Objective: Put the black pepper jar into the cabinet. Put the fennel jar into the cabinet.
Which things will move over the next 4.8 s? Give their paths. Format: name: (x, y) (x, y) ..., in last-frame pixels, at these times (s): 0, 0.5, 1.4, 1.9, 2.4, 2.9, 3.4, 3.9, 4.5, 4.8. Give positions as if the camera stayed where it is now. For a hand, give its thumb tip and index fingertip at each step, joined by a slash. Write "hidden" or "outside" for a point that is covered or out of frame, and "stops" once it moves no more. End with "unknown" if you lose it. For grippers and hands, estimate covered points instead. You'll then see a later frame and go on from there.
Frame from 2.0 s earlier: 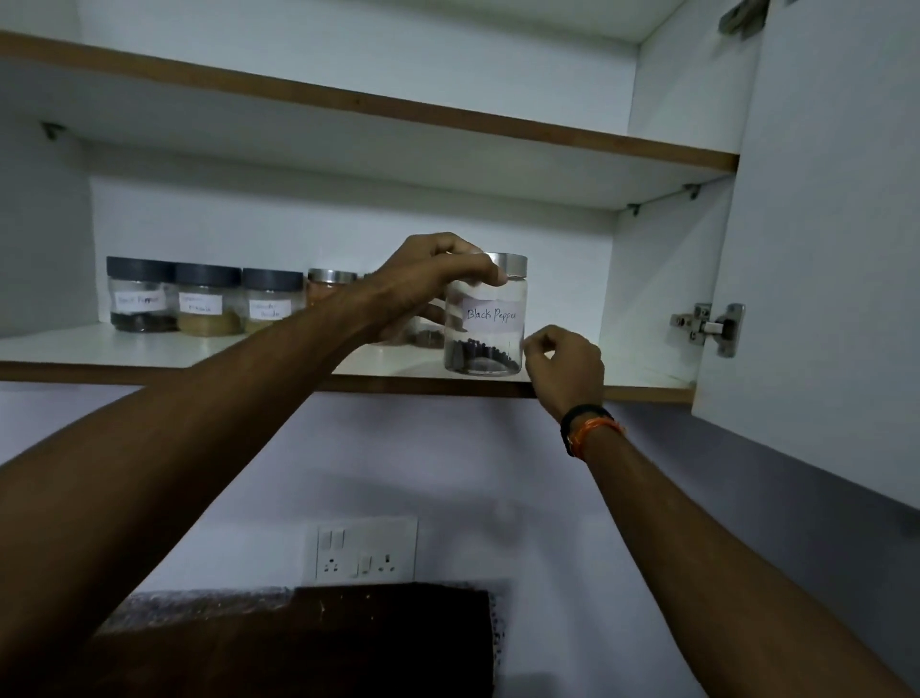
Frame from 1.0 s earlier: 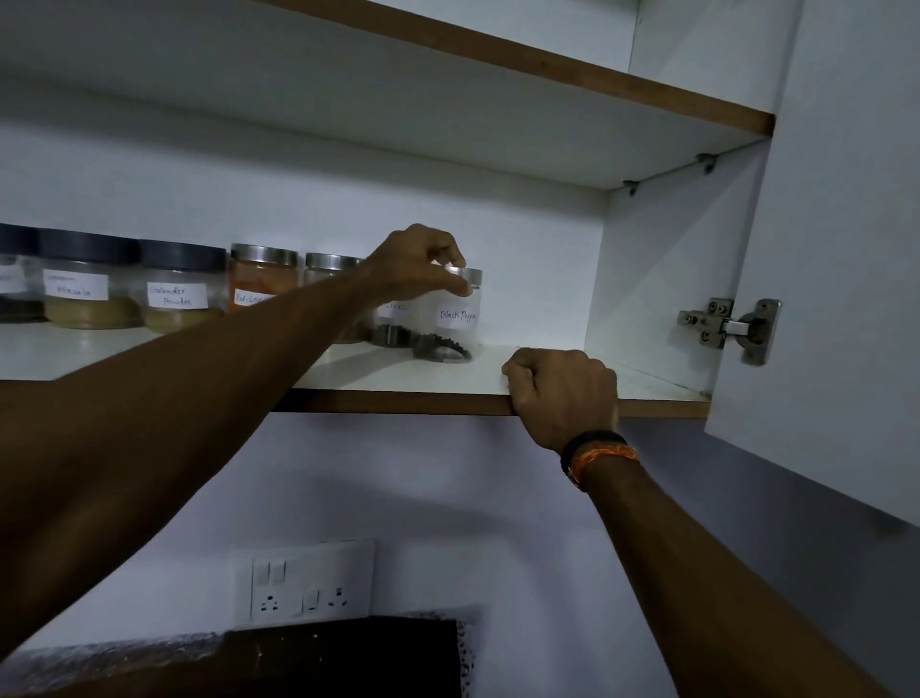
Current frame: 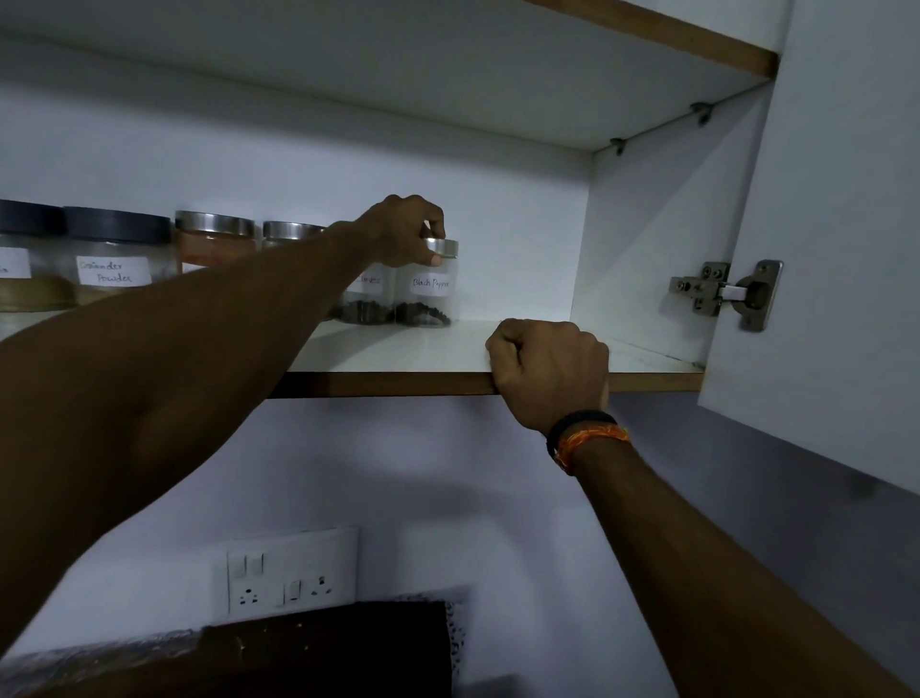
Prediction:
left hand: (441, 260)/(435, 242) (432, 259)/(432, 242) (469, 463)/(487, 392) outside outside outside outside outside outside outside
right hand: (508, 333)/(504, 352) (508, 338)/(510, 358) (492, 441)/(507, 368) outside outside outside outside outside outside outside/(420, 694)

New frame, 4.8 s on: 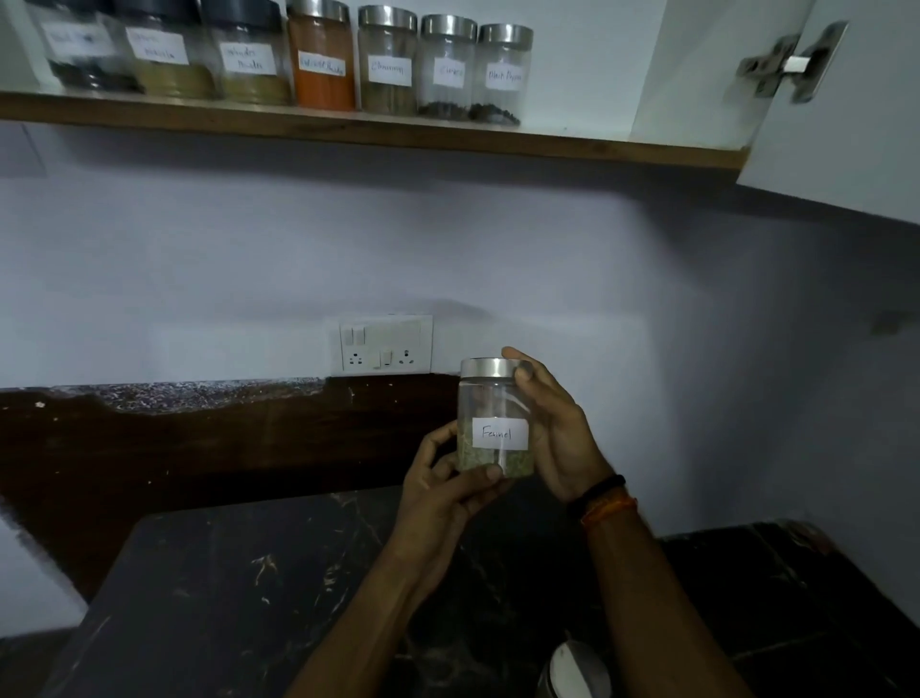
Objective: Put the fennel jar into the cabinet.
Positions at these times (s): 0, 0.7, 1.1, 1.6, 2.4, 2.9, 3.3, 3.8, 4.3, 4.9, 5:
fennel jar with steel lid: (496, 419) (512, 381) (534, 286) (571, 149) (569, 50) (576, 86) (575, 85) (559, 88) stops
left hand: (502, 474)/(477, 425) (500, 343)/(487, 337) (553, 239)/(533, 220) (609, 92)/(573, 97) outside (603, 48)/(579, 34) (607, 56)/(587, 41) (585, 61)/(570, 40) (577, 62)/(565, 41) (578, 64)/(579, 8) (576, 69)/(580, 16)
right hand: (519, 370)/(504, 352) (542, 327)/(524, 310) (570, 220)/(546, 211) (648, 92)/(604, 105) (625, 120)/(612, 149) (629, 115)/(615, 142) (630, 114)/(614, 140) (630, 115)/(614, 141) (631, 114)/(613, 138) (631, 116)/(615, 142) (628, 121)/(615, 147)

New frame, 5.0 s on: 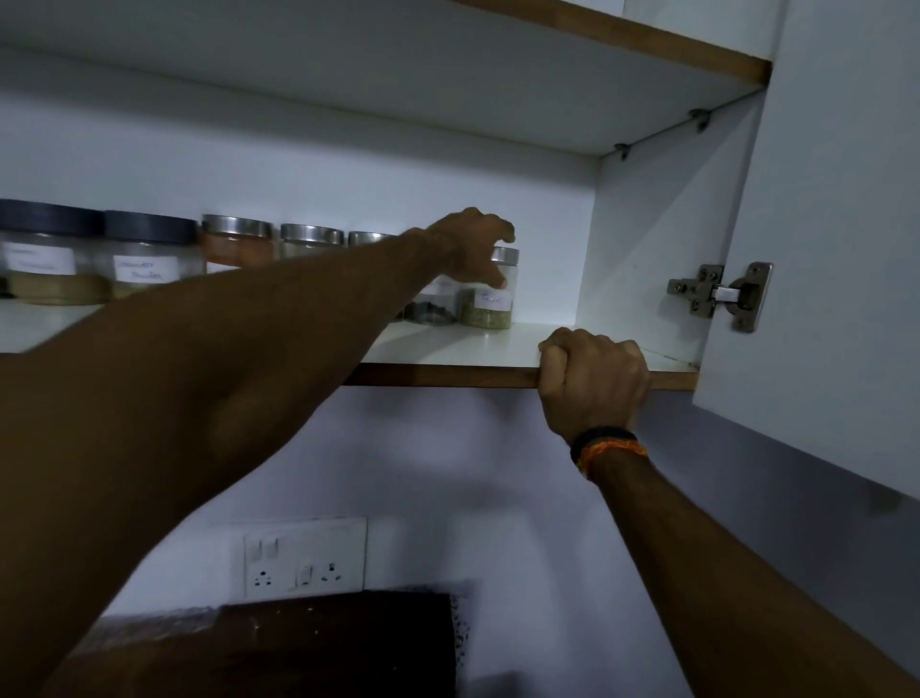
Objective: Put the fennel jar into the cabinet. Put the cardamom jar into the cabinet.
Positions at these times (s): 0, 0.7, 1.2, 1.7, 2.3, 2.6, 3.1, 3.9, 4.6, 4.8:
left hand: (505, 280)/(507, 233) (544, 418)/(547, 360) outside/(515, 697) outside outside outside outside outside outside outside
right hand: (559, 341)/(551, 361) (542, 455)/(565, 385) outside outside outside outside outside outside outside outside

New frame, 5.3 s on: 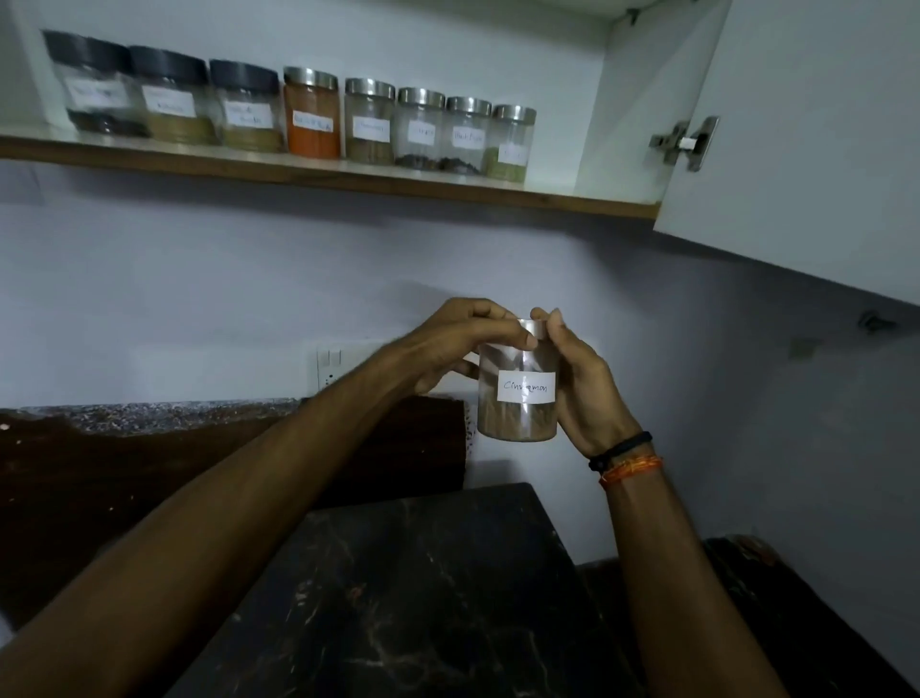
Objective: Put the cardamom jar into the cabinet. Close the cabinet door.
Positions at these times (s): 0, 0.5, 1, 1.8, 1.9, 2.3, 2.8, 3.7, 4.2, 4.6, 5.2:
steel-lidded jar of brown spice labelled Cinnamon: (517, 381) (550, 169) (545, 107) (560, 150) (563, 149) (567, 150) (559, 151) stops
left hand: (528, 342)/(521, 334) (568, 127)/(560, 123) (565, 73)/(556, 63) (572, 126)/(570, 102) (576, 123)/(576, 101) (575, 129)/(575, 117) (569, 131)/(567, 116) (565, 117)/(564, 94) (522, 158)/(532, 126) (487, 180)/(490, 148) (170, 134)/(185, 66)
right hand: (551, 313)/(514, 321) (594, 219)/(585, 216) (575, 172)/(575, 172) (599, 176)/(585, 190) (599, 177)/(585, 191) (600, 177)/(586, 189) (598, 178)/(584, 191) (599, 176)/(585, 190) (595, 180)/(588, 202) (534, 179)/(536, 204) (254, 86)/(236, 61)

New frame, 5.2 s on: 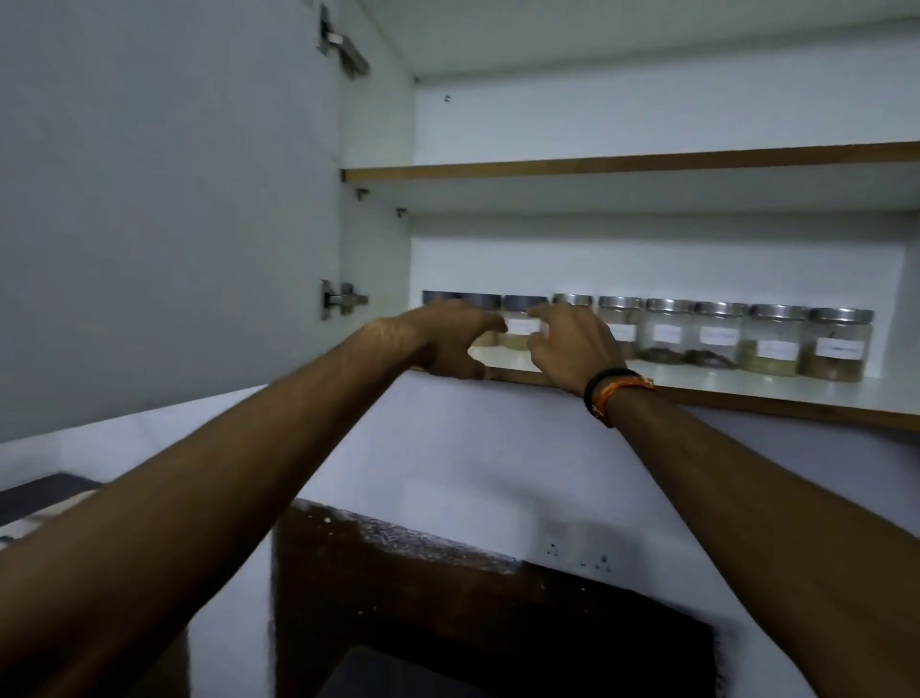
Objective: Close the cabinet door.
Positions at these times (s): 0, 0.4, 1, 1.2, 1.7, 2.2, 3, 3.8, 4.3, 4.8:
left-hinged wooden cabinet door: (165, 202) (165, 202) (165, 202) (100, 61) (143, 86) (309, 136) (448, 148) (457, 173) (456, 194) (455, 194)
left hand: (487, 370)/(502, 326) (302, 333)/(308, 284) outside outside outside (293, 311)/(219, 158) (590, 374)/(534, 251) (574, 388)/(568, 288) (576, 381)/(569, 286) (646, 387)/(661, 339)
right hand: (541, 334)/(532, 317) (353, 279)/(336, 244) outside outside outside (203, 22)/outside (565, 211)/(568, 131) (600, 279)/(599, 218) (601, 293)/(598, 231) (707, 303)/(699, 250)

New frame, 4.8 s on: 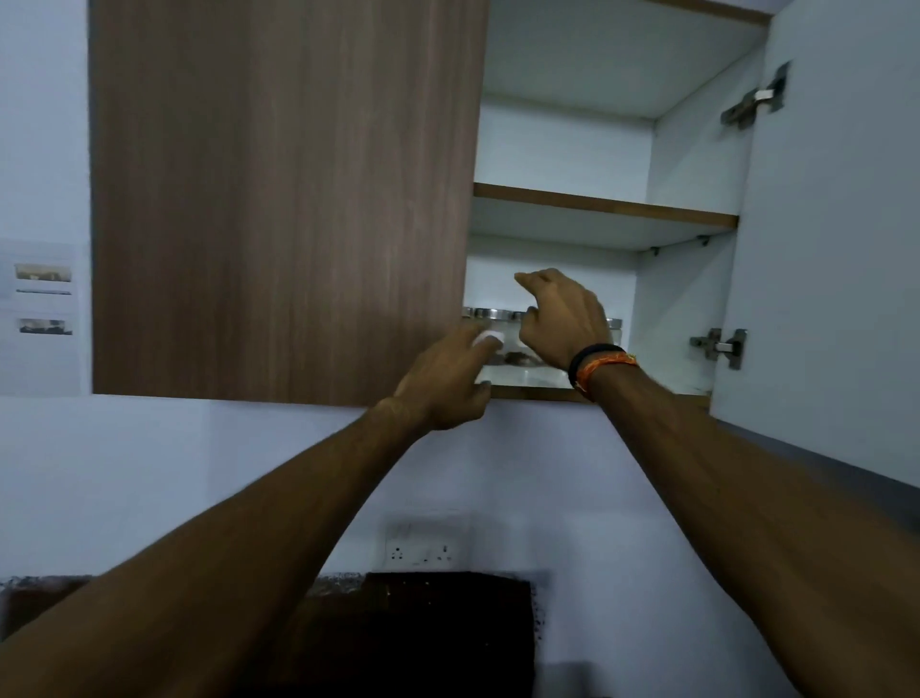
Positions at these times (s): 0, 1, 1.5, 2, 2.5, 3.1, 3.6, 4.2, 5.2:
right-hinged wooden cabinet door: (831, 230) (831, 230) outside outside (818, 198) (654, 204) (651, 223) (618, 240) (636, 260)
left hand: (491, 388)/(500, 345) outside outside outside (824, 427)/(774, 283) (529, 390)/(524, 315) (479, 394)/(487, 322) (463, 393)/(467, 324) (454, 408)/(469, 326)
right hand: (534, 314)/(525, 270) outside outside outside (789, 212)/(830, 162) (522, 267)/(566, 189) (476, 293)/(505, 235) (469, 303)/(498, 257) (504, 333)/(509, 303)

